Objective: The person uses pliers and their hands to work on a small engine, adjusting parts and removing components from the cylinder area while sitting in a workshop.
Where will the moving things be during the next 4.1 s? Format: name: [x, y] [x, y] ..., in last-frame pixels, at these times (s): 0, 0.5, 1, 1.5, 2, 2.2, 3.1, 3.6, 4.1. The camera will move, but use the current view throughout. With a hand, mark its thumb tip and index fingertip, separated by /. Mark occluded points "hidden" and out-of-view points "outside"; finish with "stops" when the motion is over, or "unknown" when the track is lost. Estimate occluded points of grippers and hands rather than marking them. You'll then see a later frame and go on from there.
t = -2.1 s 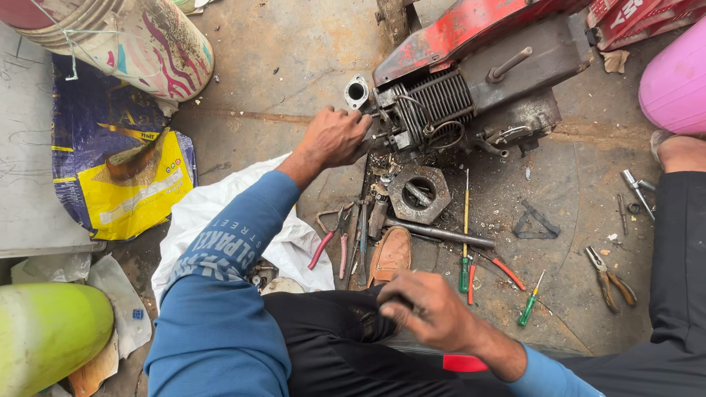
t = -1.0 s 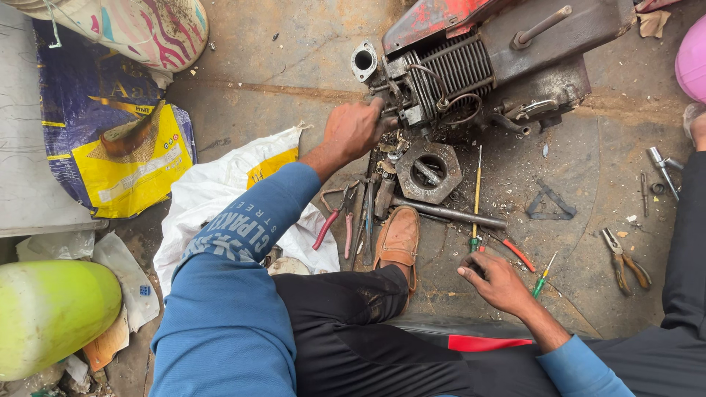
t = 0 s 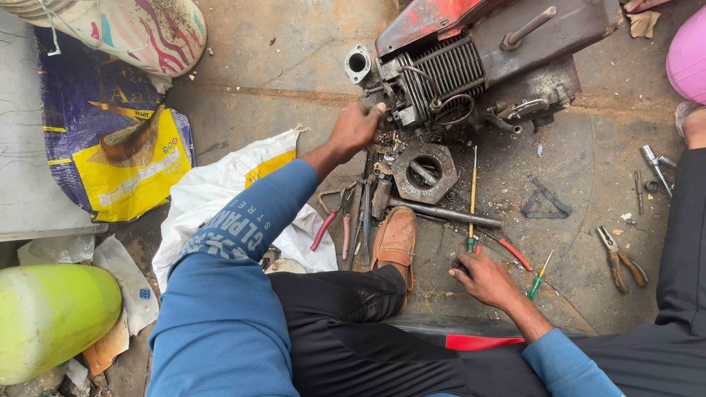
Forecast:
pliers with red and pink handles: [339, 216] [339, 216] [341, 219] [379, 213] [417, 215] [437, 219] [508, 241] [449, 199] [393, 150]
bent metal wrench: [330, 194] [330, 194] [330, 194] [345, 189] [357, 184] [359, 183] hidden hidden [359, 179]
left hand: [380, 108]/[384, 128] [389, 108]/[382, 128] [340, 219]/[330, 205] [370, 205]/[374, 197] [352, 190]/[348, 170] [344, 196]/[343, 188] unknown
right hand: [450, 273]/[459, 266] [448, 275]/[455, 267] [448, 275]/[456, 266] [425, 262]/[430, 229] [413, 261]/[405, 219] [429, 266]/[424, 232] [484, 284]/[477, 256] [439, 241]/[435, 209] [400, 197]/[389, 170]

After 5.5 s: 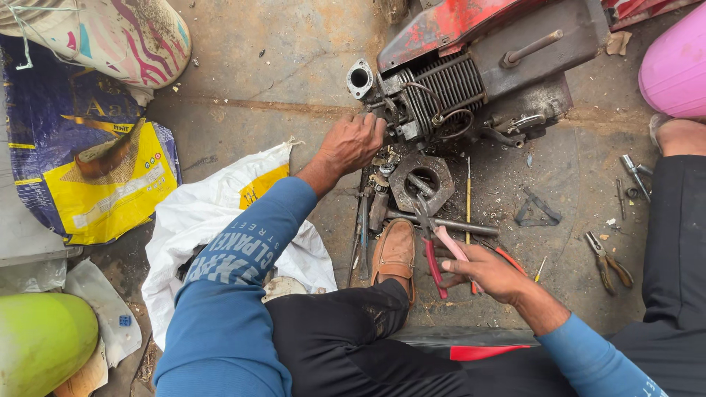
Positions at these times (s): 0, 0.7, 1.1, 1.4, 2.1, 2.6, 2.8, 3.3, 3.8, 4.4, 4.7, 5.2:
pliers with red and pink handles: [434, 234] [434, 261] [432, 262] [431, 262] [429, 264] [428, 265] [425, 262] [387, 175] [383, 165] [403, 143] [396, 165] [377, 165]
left hand: [374, 134]/[370, 129] [381, 130]/[369, 132] [386, 129]/[366, 135] [384, 123]/[375, 140] [378, 132]/[367, 129] [388, 125]/[368, 134] [379, 122]/[376, 135] [369, 127]/[377, 129] [371, 129]/[378, 122] [372, 132]/[382, 130] [373, 132]/[383, 122] [373, 132]/[381, 117]
right hand: [443, 262]/[432, 240] [444, 287]/[435, 262] [442, 290]/[433, 265] [441, 291]/[432, 266] [439, 292]/[431, 265] [437, 291]/[427, 266] [435, 288]/[424, 262] [395, 207]/[389, 175] [384, 194]/[381, 169] [414, 160]/[413, 170] [402, 194]/[393, 178] [371, 184]/[370, 170]

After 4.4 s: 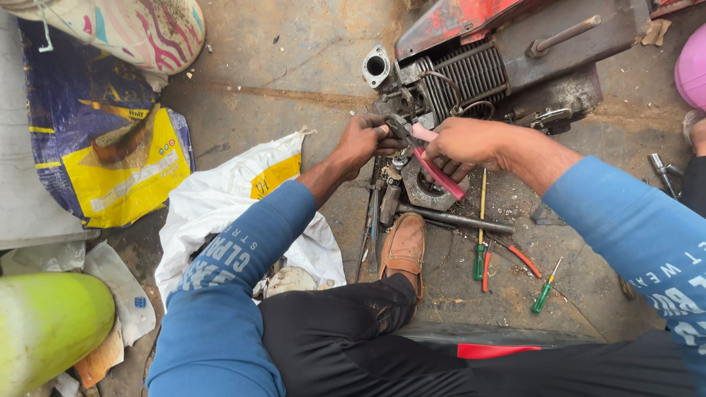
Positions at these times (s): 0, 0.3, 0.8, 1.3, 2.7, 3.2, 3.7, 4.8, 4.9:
pliers with red and pink handles: [417, 141] [409, 164] [389, 162] [404, 162] [397, 162] [405, 149] [394, 158] [414, 225] [422, 238]
left hand: [386, 129]/[396, 128] [387, 129]/[397, 119] [387, 129]/[396, 114] [384, 133]/[394, 117] [380, 133]/[390, 116] [381, 134]/[389, 130] [383, 130]/[389, 120] [392, 135]/[379, 124] [387, 131]/[381, 123]
right hand: [428, 160]/[427, 170] [414, 193]/[406, 177] [383, 182]/[382, 168] [407, 185]/[399, 182] [394, 187]/[386, 178] [416, 164]/[406, 171] [390, 179]/[386, 167] [433, 249]/[420, 229] [440, 264]/[429, 243]

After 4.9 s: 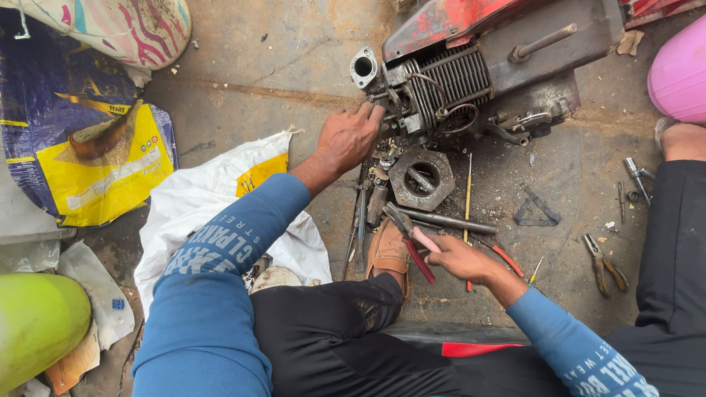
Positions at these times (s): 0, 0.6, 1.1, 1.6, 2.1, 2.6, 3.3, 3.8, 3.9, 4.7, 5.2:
pliers with red and pink handles: [411, 235] [403, 221] [393, 180] [390, 164] [389, 161] [402, 153] [404, 152] [404, 165] [408, 192] [440, 256] [433, 259]
left hand: [378, 127]/[371, 119] [384, 126]/[371, 127] [385, 115]/[376, 133] [375, 127]/[378, 125] [371, 128]/[375, 122] [390, 117]/[382, 131] [391, 116]/[382, 130] [372, 116]/[369, 119] [377, 129]/[369, 125] [395, 121]/[378, 131] [395, 124]/[374, 131]
right hand: [429, 261]/[418, 240] [415, 248]/[400, 225] [400, 209]/[392, 182] [393, 190]/[391, 165] [387, 186]/[382, 172] [420, 178]/[405, 155] [474, 178]/[424, 158] [429, 209]/[420, 202] [434, 231]/[426, 226] [468, 295]/[463, 295] [461, 300]/[456, 299]

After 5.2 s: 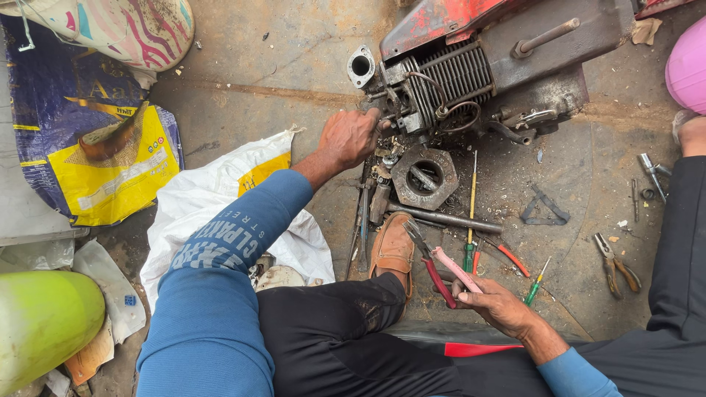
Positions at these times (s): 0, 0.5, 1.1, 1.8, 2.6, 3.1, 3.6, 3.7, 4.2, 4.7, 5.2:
pliers with red and pink handles: [431, 256] [435, 254] [437, 240] [396, 175] [385, 159] [397, 152] [389, 132] [386, 138] [388, 159] [386, 158] [382, 159]
left hand: [389, 121]/[369, 129] [387, 127]/[366, 126] [387, 120]/[367, 129] [370, 117]/[379, 116] [368, 120]/[371, 112] [380, 119]/[372, 117] [380, 107]/[376, 113] [380, 108]/[376, 115] [386, 124]/[376, 114] [388, 133]/[374, 116] [387, 131]/[371, 115]
right hand: [459, 296]/[455, 295] [463, 294]/[456, 292] [469, 289]/[457, 282] [401, 216]/[395, 205] [385, 196]/[384, 186] [410, 183]/[405, 181] [427, 120]/[401, 124] [433, 131]/[411, 142] [387, 191]/[389, 174] [390, 185]/[385, 160] [386, 184]/[382, 159]

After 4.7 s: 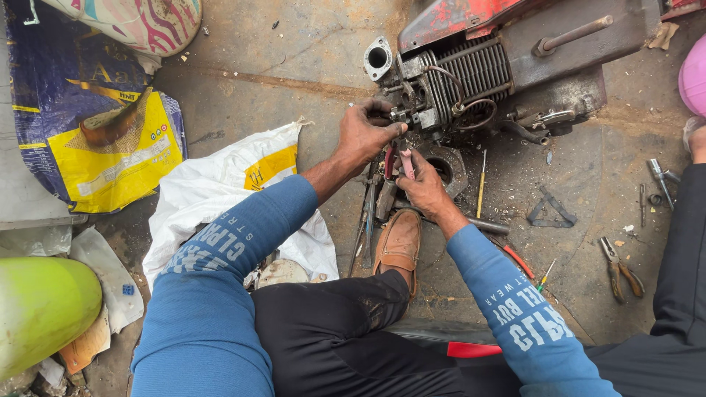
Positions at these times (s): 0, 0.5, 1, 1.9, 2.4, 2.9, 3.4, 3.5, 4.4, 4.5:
pliers with red and pink handles: [397, 154] [393, 154] [395, 157] [420, 139] [407, 163] [432, 244] [426, 259] stops
left hand: [403, 128]/[388, 110] [402, 126]/[385, 109] [399, 124]/[386, 113] [385, 110]/[390, 117] [392, 114]/[389, 112] [393, 122]/[390, 115] [400, 109]/[392, 129] stops
right hand: [401, 182]/[396, 156] [396, 181]/[393, 155] [392, 189]/[390, 162] [447, 156]/[438, 161] [422, 204]/[412, 189] [450, 279]/[439, 266] [443, 290]/[436, 291] [443, 289]/[436, 292] [440, 290]/[432, 278] [440, 291]/[432, 278]

